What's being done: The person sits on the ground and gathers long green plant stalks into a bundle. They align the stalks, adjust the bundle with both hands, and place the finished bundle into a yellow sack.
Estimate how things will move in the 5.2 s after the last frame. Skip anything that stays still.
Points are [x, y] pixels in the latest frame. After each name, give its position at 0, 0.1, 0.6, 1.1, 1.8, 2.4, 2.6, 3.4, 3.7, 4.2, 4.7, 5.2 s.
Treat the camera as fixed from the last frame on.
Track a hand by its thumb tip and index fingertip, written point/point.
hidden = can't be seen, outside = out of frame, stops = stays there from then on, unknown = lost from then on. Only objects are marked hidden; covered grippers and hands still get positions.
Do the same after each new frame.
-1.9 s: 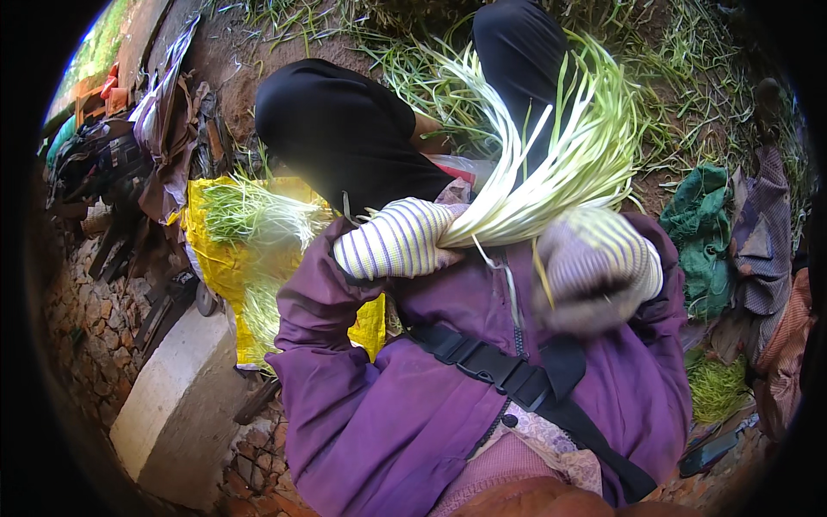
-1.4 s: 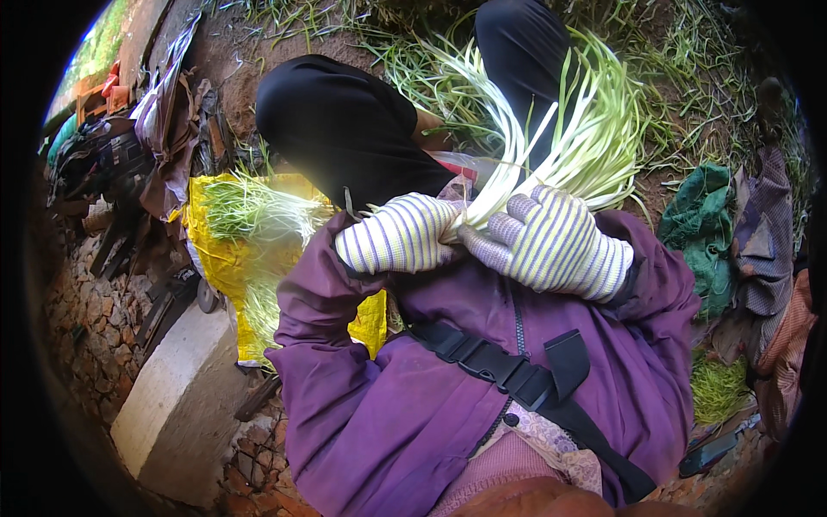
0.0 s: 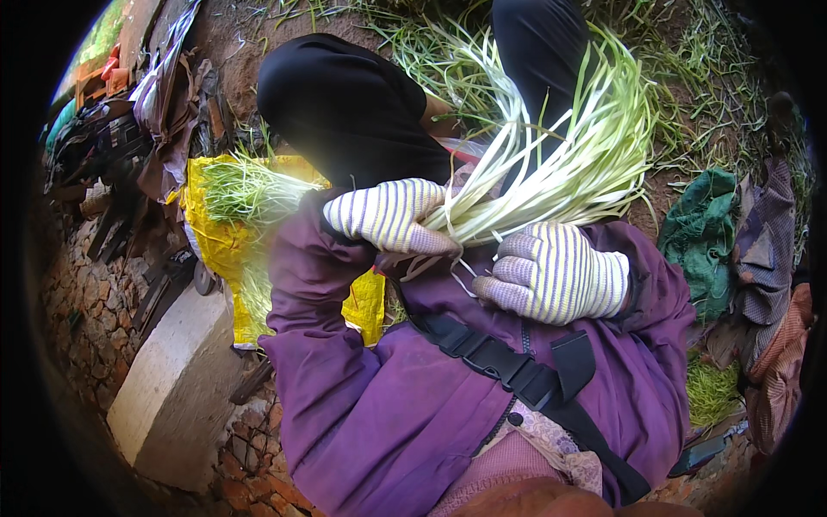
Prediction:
bundle of long pale green stalks: [549, 185] [549, 185] [551, 187] [555, 184] [548, 169] [559, 178] [561, 180] [568, 133] [560, 209] [551, 218] [517, 198] [471, 150]
left hand: [457, 253]/[473, 236] [461, 255]/[471, 234] [476, 241]/[481, 211] [478, 240]/[486, 210] [471, 239]/[488, 217] [478, 234]/[492, 215] [474, 235]/[487, 205] [446, 236]/[477, 201] [407, 281]/[444, 226] [385, 302]/[438, 257] [344, 287]/[356, 266] [316, 253]/[321, 231]
right hand: [506, 303]/[488, 281] [506, 304]/[489, 284] [492, 373]/[471, 358] [712, 126]/[718, 125] [535, 236]/[522, 214] [472, 277]/[478, 271] [453, 322]/[460, 310] [480, 221]/[471, 198] [527, 86]/[519, 97] [602, 108]/[597, 76] [603, 84]/[593, 84] [692, 120]/[699, 102]

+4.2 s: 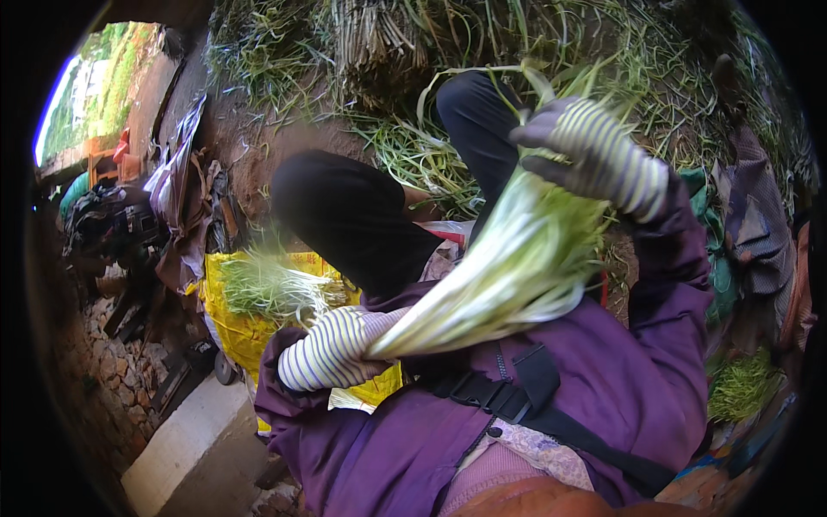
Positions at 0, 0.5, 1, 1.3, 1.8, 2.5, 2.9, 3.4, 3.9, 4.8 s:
bundle of long pale green stalks: [504, 265] [484, 258] [453, 228] [449, 232] [453, 234] [467, 225] [462, 230] [442, 246] [449, 230] [461, 220]
left hand: [387, 359]/[424, 316] [354, 353]/[362, 334] [330, 332]/[333, 314] [327, 333]/[329, 313] [341, 326]/[341, 316] [331, 317]/[334, 297] [329, 315]/[334, 289] [327, 303]/[334, 272] [340, 278]/[339, 259] [342, 279]/[341, 261]
right hand: [524, 165]/[515, 140] [538, 141]/[534, 143] [629, 137]/[632, 117] [553, 162]/[552, 113] [544, 153]/[545, 146] [634, 131]/[646, 117] [490, 137]/[475, 123] [455, 190]/[436, 191] [455, 202]/[453, 192] [504, 154]/[481, 148]

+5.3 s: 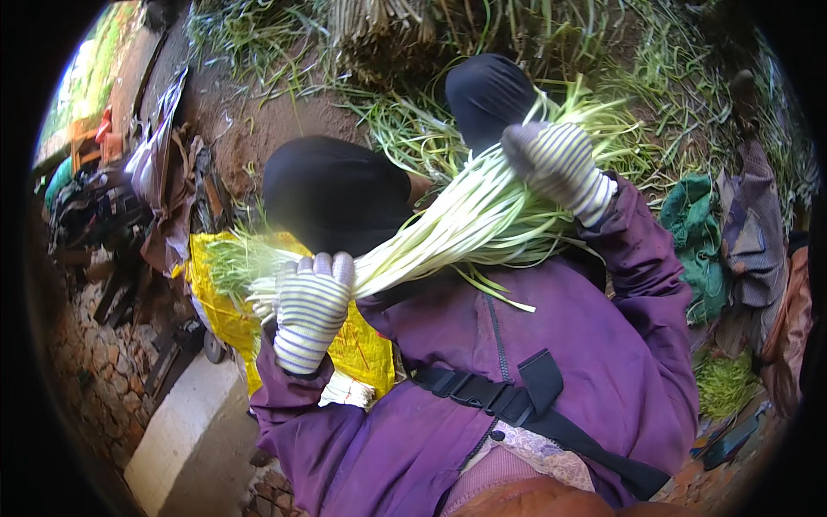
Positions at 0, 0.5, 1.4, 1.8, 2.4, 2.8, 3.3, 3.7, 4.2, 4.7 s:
bundle of long pale green stalks: [472, 217] [485, 199] [452, 201] [461, 197] [469, 195] [451, 212] [453, 199] [470, 197] [453, 197] [440, 201]
left hand: [335, 282]/[336, 270] [332, 286]/[334, 273] [336, 309]/[340, 283] [353, 313]/[354, 278] [358, 309]/[362, 289] [361, 311]/[365, 292] [362, 312]/[366, 290] [361, 312]/[364, 287] [340, 321]/[339, 286] [332, 318]/[329, 286]
right hand: [509, 148]/[522, 152] [683, 132]/[688, 128] [566, 171]/[561, 146] [582, 187]/[586, 169] [658, 166]/[667, 154] [504, 183]/[477, 166] [509, 214]/[495, 197] [578, 148]/[584, 138] [564, 119]/[557, 96] [597, 122]/[587, 127]

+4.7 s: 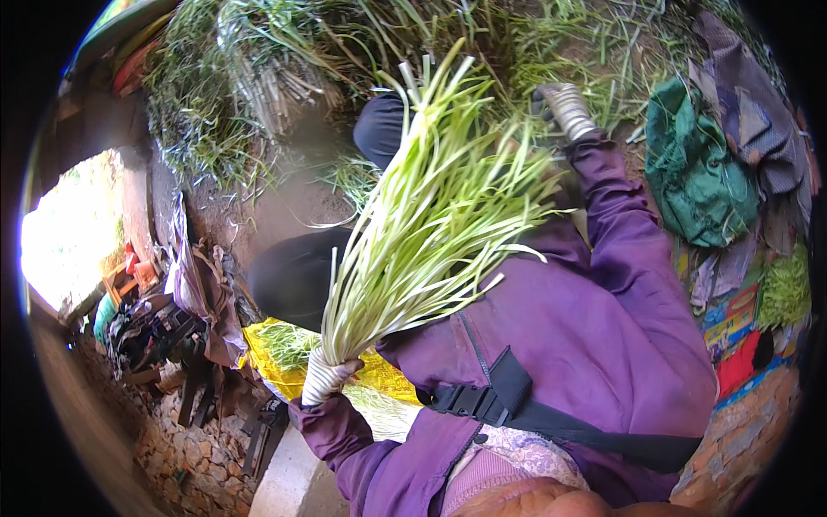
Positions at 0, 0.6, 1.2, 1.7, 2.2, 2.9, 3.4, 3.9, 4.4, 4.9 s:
bundle of long pale green stalks: [420, 233] [407, 236] [412, 227] [413, 229] [419, 226] [419, 222] [423, 223] [421, 222] [411, 247] [396, 150]
left hand: [360, 366]/[352, 340] [347, 376]/[340, 353] [356, 367]/[350, 346] [359, 364]/[353, 347] [361, 363]/[357, 339] [363, 363]/[356, 337] [364, 362]/[357, 337] [364, 361]/[359, 339] [356, 374]/[344, 338] [429, 270]/[438, 251]
right hand: [536, 85]/[533, 94] [542, 195]/[523, 168] [559, 124]/[567, 128] [540, 222]/[535, 203] [603, 157]/[601, 144] [543, 194]/[535, 176] [560, 153]/[564, 142] [530, 165]/[510, 142] [592, 135]/[589, 110] [525, 244]/[494, 218]

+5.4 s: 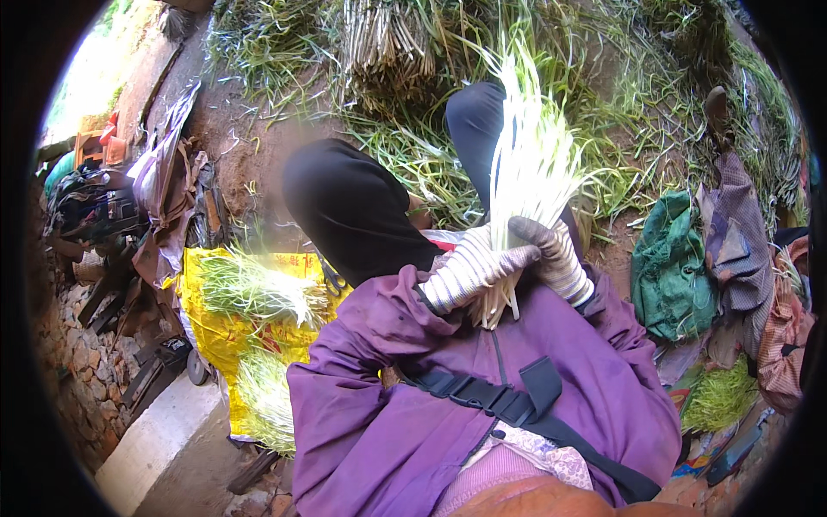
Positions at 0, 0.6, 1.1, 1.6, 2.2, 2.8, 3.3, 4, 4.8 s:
bundle of long pale green stalks: [530, 168] [527, 177] [535, 175] [537, 182] [538, 179] [541, 180] [540, 180] [545, 183] [567, 173]
left hand: [534, 253]/[535, 227] [503, 231]/[494, 223] [500, 219]/[506, 223] [522, 235]/[513, 231] [499, 217]/[501, 220] [507, 222]/[508, 222] [523, 238]/[515, 226] [503, 223]/[503, 213] [440, 64]/[466, 80]
right hand: [518, 225]/[507, 199] [522, 227]/[514, 202] [536, 234]/[523, 211] stops

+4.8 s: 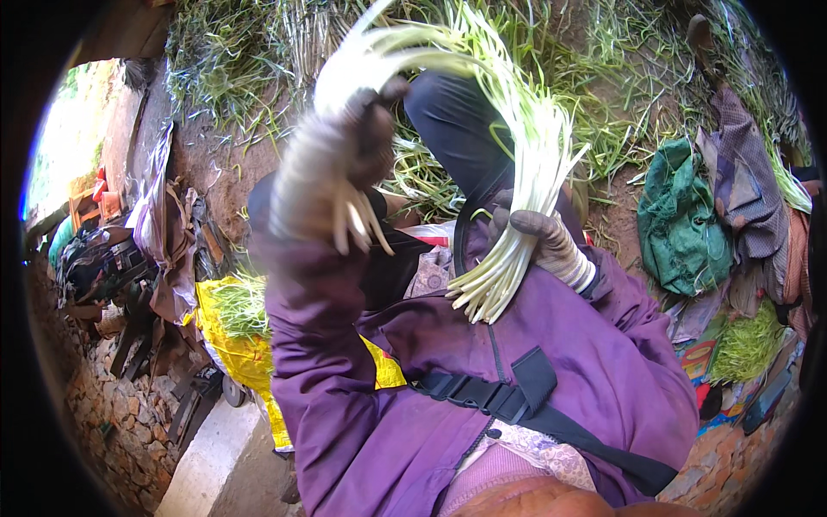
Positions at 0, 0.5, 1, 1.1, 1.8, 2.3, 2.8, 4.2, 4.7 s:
bundle of long pale green stalks: [536, 155] [537, 153] [531, 161] [529, 161] [518, 171] [513, 172] [514, 170] [530, 166] [514, 161]
left hand: [352, 78]/[396, 80] [119, 21]/outside [385, 163]/[395, 146] [454, 196]/[449, 177] [477, 220]/[468, 196] [491, 232]/[482, 206] [482, 217]/[479, 212] [398, 244]/[400, 234] [500, 232]/[491, 208]
right hand: [516, 219]/[500, 196] [522, 217]/[505, 196] [510, 216]/[495, 196] [506, 217]/[492, 196] [507, 213]/[492, 202] [505, 213]/[487, 191] [509, 213]/[484, 186] [513, 202]/[502, 170] [503, 206]/[493, 178]

